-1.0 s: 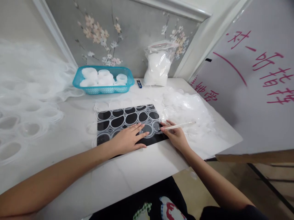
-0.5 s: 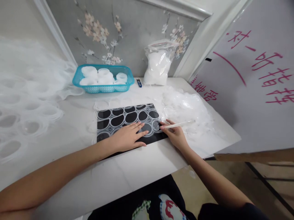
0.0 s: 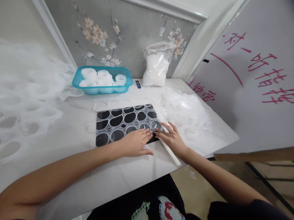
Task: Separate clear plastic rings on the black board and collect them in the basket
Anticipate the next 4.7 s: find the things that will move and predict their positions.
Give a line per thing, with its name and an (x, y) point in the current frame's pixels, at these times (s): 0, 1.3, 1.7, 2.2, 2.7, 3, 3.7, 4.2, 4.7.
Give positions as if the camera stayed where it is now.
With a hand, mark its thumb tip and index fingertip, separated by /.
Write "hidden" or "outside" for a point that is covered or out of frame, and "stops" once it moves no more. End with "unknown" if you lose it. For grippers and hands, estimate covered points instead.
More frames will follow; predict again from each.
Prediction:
white-handled craft knife: (168, 150) (162, 130) (163, 157) (169, 113) (185, 108) (155, 128) (150, 138) (150, 144) hidden
clear plastic film disc: (144, 128) (144, 128) (144, 128) (148, 118) hidden hidden hidden hidden hidden
left hand: (153, 154)/(152, 134) (144, 165)/(146, 144) (144, 165)/(145, 143) (145, 174)/(145, 148) (143, 168)/(138, 145) (143, 169)/(137, 146) (145, 172)/(135, 147) (143, 163)/(133, 151) (140, 175)/(132, 155)
right hand: (158, 137)/(155, 137) (148, 134)/(147, 136) (149, 143)/(144, 142) (153, 110)/(149, 113) (170, 103)/(170, 105) (138, 131)/(137, 132) (134, 142)/(131, 142) (136, 133)/(132, 135) unknown

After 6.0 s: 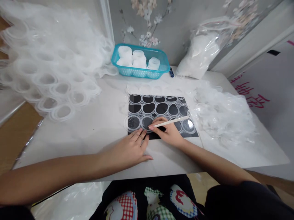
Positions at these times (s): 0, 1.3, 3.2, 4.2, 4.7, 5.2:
white-handled craft knife: (169, 122) (156, 118) hidden (147, 104) (149, 125) (175, 102)
left hand: (151, 159)/(148, 136) (151, 163)/(143, 136) (140, 139)/(135, 134) (142, 137)/(137, 123) (138, 141)/(138, 123) (146, 137)/(144, 125)
right hand: (151, 127)/(149, 128) (139, 126)/(136, 125) unknown

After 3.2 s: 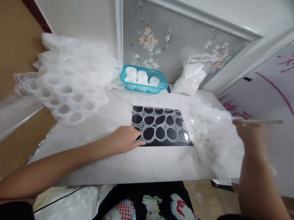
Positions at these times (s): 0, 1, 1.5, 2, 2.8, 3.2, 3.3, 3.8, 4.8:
white-handled craft knife: hidden (150, 113) (152, 131) (173, 113) (163, 130) (189, 106) (189, 113) (184, 110) (182, 116)
left hand: (144, 144)/(139, 139) (144, 143)/(140, 130) (141, 146)/(141, 130) (148, 142)/(146, 132) (148, 152)/(147, 132) (144, 152)/(147, 134) (145, 146)/(147, 133) (159, 123)/(158, 110) unknown

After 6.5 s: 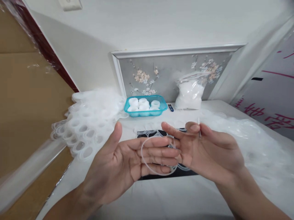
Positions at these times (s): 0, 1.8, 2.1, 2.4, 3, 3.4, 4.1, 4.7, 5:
white-handled craft knife: (200, 130) (179, 114) (182, 114) (188, 112) (179, 133) (179, 137) (181, 155) (197, 131) (193, 138)
thin clear plastic ring: (159, 156) (191, 154) hidden hidden hidden hidden hidden hidden hidden
left hand: (123, 122)/(174, 144) (165, 124)/(200, 144) (286, 110)/outside (252, 133)/(236, 128) (166, 166)/(167, 156) (166, 169)/(166, 156) (166, 169)/(166, 153) (165, 172)/(166, 153) (164, 172)/(165, 154)
right hand: (199, 124)/(196, 135) (177, 109)/(176, 111) (180, 110)/(180, 112) (186, 105)/(181, 107) (166, 141)/(166, 142) (166, 142)/(167, 144) (167, 148)/(165, 149) (178, 126)/(174, 126) (174, 134)/(173, 135)

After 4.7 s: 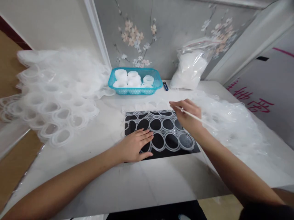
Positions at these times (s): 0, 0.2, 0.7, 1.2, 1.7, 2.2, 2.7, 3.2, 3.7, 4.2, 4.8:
white-handled craft knife: (193, 116) (187, 124) (204, 120) (205, 133) (238, 100) (175, 101) (187, 93) (166, 117) (166, 120) (167, 125) (169, 123)
sheet of joined clear plastic rings: (157, 125) (157, 125) (155, 127) (154, 125) (151, 125) (150, 125) (150, 122) stops
left hand: (153, 155)/(155, 137) (152, 156)/(154, 138) (133, 110)/(130, 107) (131, 99)/(127, 101) (128, 91)/(122, 94) (121, 96)/(118, 98) (138, 111)/(137, 105) (148, 145)/(147, 135) stops
right hand: (171, 110)/(167, 110) (166, 118)/(164, 119) (191, 108)/(191, 113) (196, 125)/(199, 125) (240, 95)/(239, 91) (172, 99)/(173, 97) (174, 86)/(169, 96) (150, 122)/(150, 121) (150, 126)/(151, 128) (150, 123)/(149, 124) (150, 127)/(150, 128)

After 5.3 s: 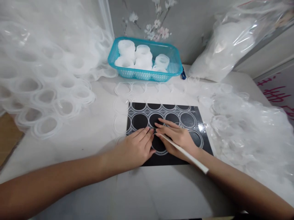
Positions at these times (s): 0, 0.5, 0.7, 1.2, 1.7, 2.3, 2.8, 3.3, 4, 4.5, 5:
white-handled craft knife: (181, 151) (226, 114) (282, 127) hidden hidden hidden hidden outside (198, 122) (196, 124) (194, 131)
sheet of joined clear plastic rings: (156, 120) (158, 120) (162, 121) (195, 144) (195, 144) (195, 144) (195, 144) (167, 122) (161, 120) stops
thin clear plastic ring: (156, 121) (158, 120) (164, 121) hidden hidden hidden hidden hidden hidden hidden hidden
right hand: (160, 136)/(153, 137) (191, 102)/(189, 106) (224, 105)/(222, 110) unknown

